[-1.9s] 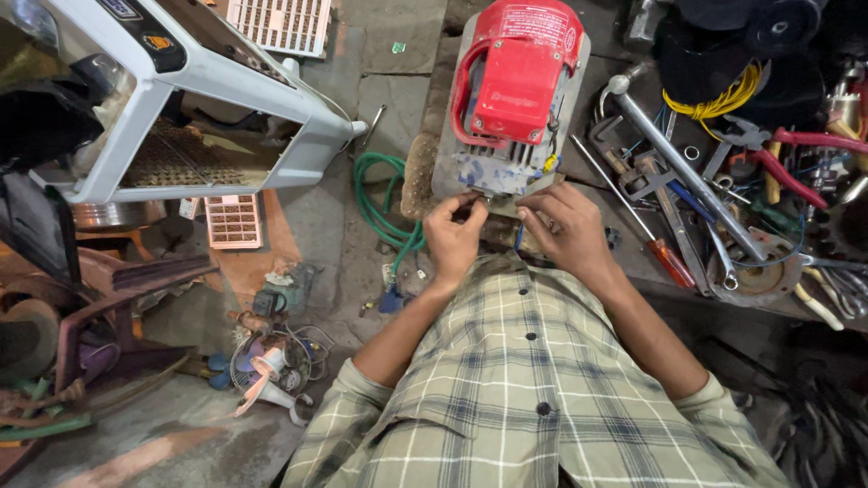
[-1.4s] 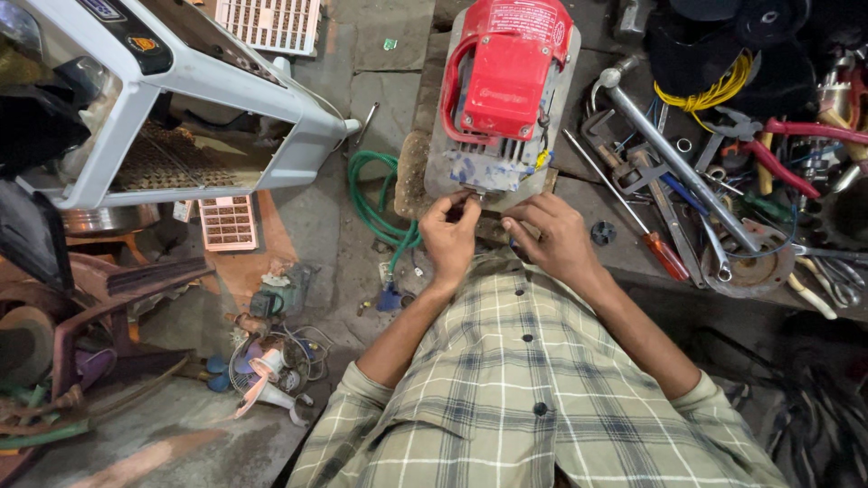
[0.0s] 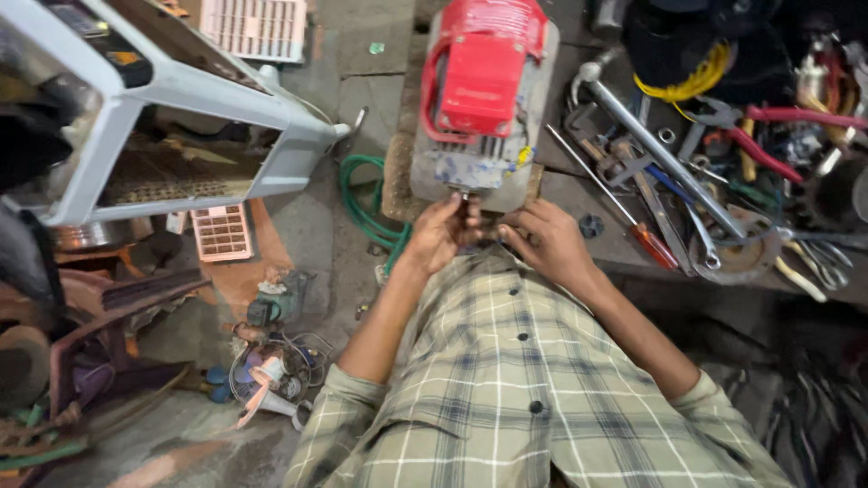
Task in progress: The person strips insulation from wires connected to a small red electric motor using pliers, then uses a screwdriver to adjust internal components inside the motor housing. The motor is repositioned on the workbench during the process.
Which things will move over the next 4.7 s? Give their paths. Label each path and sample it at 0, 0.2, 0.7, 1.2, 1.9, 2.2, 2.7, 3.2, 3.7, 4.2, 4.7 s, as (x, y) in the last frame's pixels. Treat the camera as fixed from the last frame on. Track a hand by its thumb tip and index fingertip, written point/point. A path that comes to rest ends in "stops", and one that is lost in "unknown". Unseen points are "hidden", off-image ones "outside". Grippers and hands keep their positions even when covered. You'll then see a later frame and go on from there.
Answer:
red and grey electric motor on base plate: (480, 98) (480, 98) (480, 98) (480, 98) (480, 98) (480, 98) (480, 98) (480, 98) (480, 98) (481, 93) (538, 91)
blue-handled flat screwdriver: (660, 176) (660, 176) (660, 176) (660, 176) (660, 176) (661, 171) (655, 219) (484, 244) (465, 266) (494, 232) (538, 211)
left hand: (453, 194)/(472, 202) (449, 196)/(460, 206) (441, 195)/(452, 201) (463, 194)/(465, 199) (448, 188)/(454, 199) (440, 189)/(455, 194) (475, 239)/(476, 232) (477, 265)/(509, 245) (448, 260)/(474, 256) (461, 196)/(449, 109) (516, 189)/(494, 119)
right hand: (502, 232)/(506, 222) (510, 241)/(517, 234) (517, 245)/(524, 241) (470, 241)/(478, 236) (594, 226)/(602, 226) (667, 192)/(682, 171) (660, 250)/(661, 246) (490, 273)/(501, 263) (472, 290)/(481, 284) (486, 221)/(482, 220) (525, 201)/(542, 195)

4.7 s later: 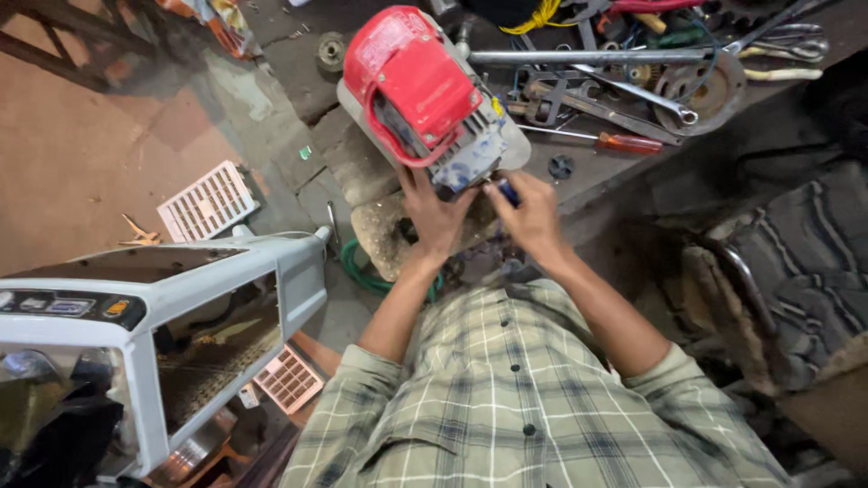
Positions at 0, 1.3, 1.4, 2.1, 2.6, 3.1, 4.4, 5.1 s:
blue-handled flat screwdriver: (505, 190) (540, 223) (531, 225) (543, 227) (518, 225) (518, 217) (511, 223) (518, 219)
red-handled pliers: (637, 5) (637, 5) (637, 5) outside (622, 246) (573, 287) (560, 272) (559, 272)
left hand: (477, 184)/(414, 147) (546, 231)/(554, 213) (549, 234)/(551, 221) (584, 227)/(555, 233) (557, 230)/(531, 236) (539, 241)/(540, 228) (532, 241)/(526, 233) (540, 242)/(537, 229)
right hand: (489, 189)/(500, 174) (543, 228)/(536, 185) (572, 170)/(574, 128) outside (597, 255)/(605, 245) (541, 286)/(562, 282) (529, 265)/(547, 257) (529, 269)/(546, 264)

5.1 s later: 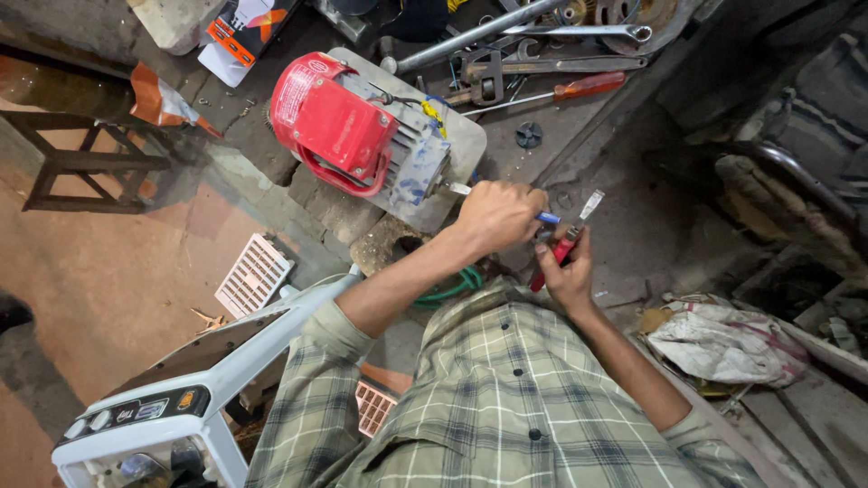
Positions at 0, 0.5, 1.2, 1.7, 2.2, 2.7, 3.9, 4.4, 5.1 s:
red-handled pliers: (567, 240) (569, 240) (579, 242) (547, 235) (586, 234) (580, 235) (579, 236) (581, 234) (560, 237)
left hand: (537, 217)/(529, 205) (537, 215)/(531, 200) (536, 206)/(528, 196) (524, 198)/(518, 191) (546, 215)/(535, 207) (539, 214)/(529, 203) (538, 213)/(529, 204) (542, 216)/(530, 200) (537, 209)/(528, 197)
right hand: (540, 245)/(556, 235) (541, 242)/(559, 231) (550, 244)/(565, 230) (529, 247)/(540, 234) (558, 240)/(571, 227) (554, 243)/(571, 231) (551, 242)/(564, 231) (555, 242)/(569, 232) (559, 237)/(571, 223)

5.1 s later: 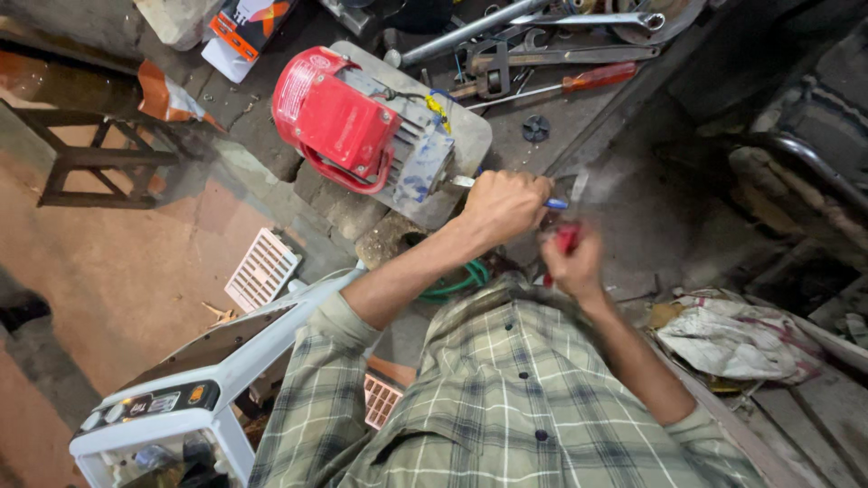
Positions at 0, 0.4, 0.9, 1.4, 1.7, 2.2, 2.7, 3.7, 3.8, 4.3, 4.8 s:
blue-handled flat screwdriver: (510, 194) (508, 194) (506, 191) (507, 191) (499, 189) (528, 261) (460, 301) (549, 342) (563, 351) (622, 369) (638, 378)
red-handled pliers: (567, 233) (569, 235) (566, 235) (581, 232) (557, 235) (586, 238) (596, 230) (537, 75) (533, 74) (544, 68) (544, 68)
left hand: (544, 205)/(535, 192) (539, 202)/(529, 193) (534, 200)/(525, 192) (536, 200)/(526, 193) (527, 196)/(519, 193) (553, 275)/(551, 262) (481, 304)/(472, 300) (560, 330)/(551, 336) (570, 338)/(563, 346) (626, 361)/(620, 361) (640, 366)/(630, 363)
right hand: (566, 232)/(579, 218) (543, 244)/(555, 237) (555, 234)/(567, 225) (552, 237)/(561, 229) (534, 243)/(546, 230) (564, 234)/(570, 227) (573, 233)/(579, 221) (548, 83)/(527, 60) (546, 87)/(528, 65) (582, 263)/(569, 265) (612, 300)/(603, 297)

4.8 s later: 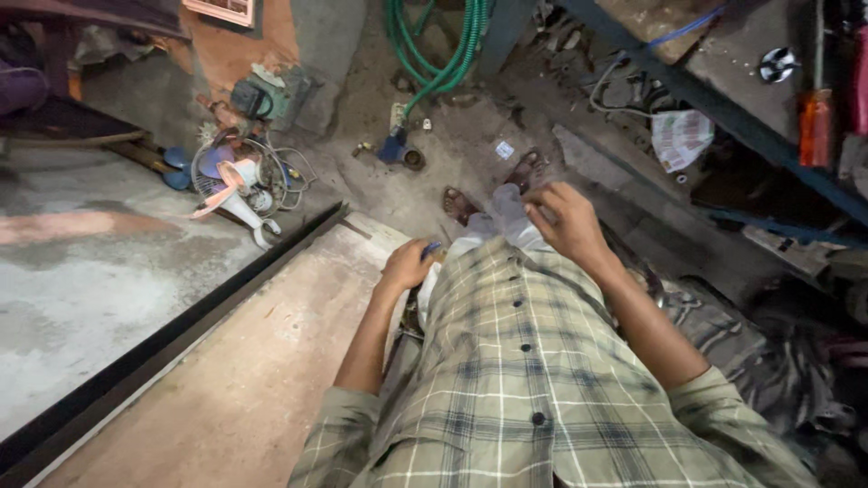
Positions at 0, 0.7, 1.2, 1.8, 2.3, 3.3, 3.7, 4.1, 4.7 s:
blue-handled flat screwdriver: (423, 253) (420, 254) (514, 190) outside outside stops
left hand: (436, 253)/(432, 244) (429, 254)/(431, 243) (514, 190)/(514, 176) (594, 107)/(596, 98) outside outside outside outside outside
right hand: (527, 210)/(527, 201) (520, 212)/(520, 203) (513, 215)/(511, 209) outside (752, 7)/outside outside outside (714, 22)/outside (672, 106)/(750, 32)

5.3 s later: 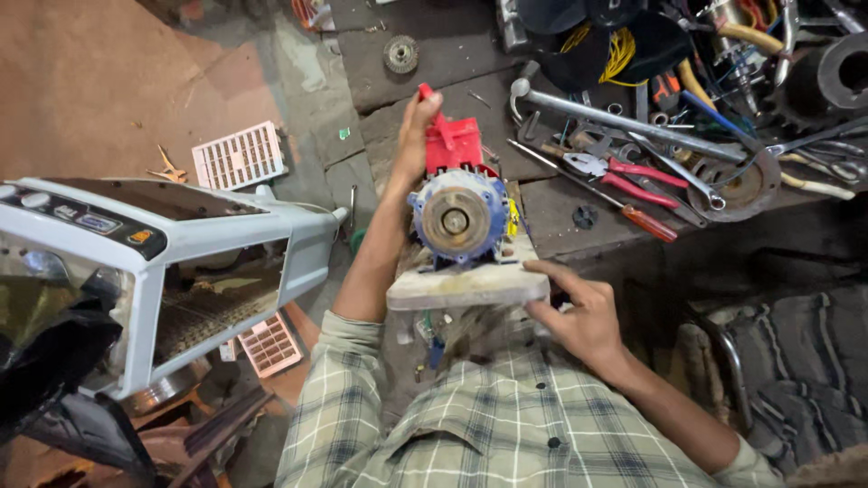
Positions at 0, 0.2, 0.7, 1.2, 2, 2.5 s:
red and grey electric motor on base plate: (458, 206) (457, 191) (479, 202) (472, 256) (476, 244) (468, 251)
left hand: (431, 95)/(431, 82) (430, 81)/(431, 80) (507, 94)/(506, 80) (458, 146)/(450, 133) (440, 151)/(440, 147) (423, 214)/(426, 199)
right hand: (532, 303)/(533, 263) (527, 286)/(529, 243) (512, 342)/(516, 286) (538, 359)/(528, 319) (569, 314)/(558, 269) (710, 132)/(717, 121)

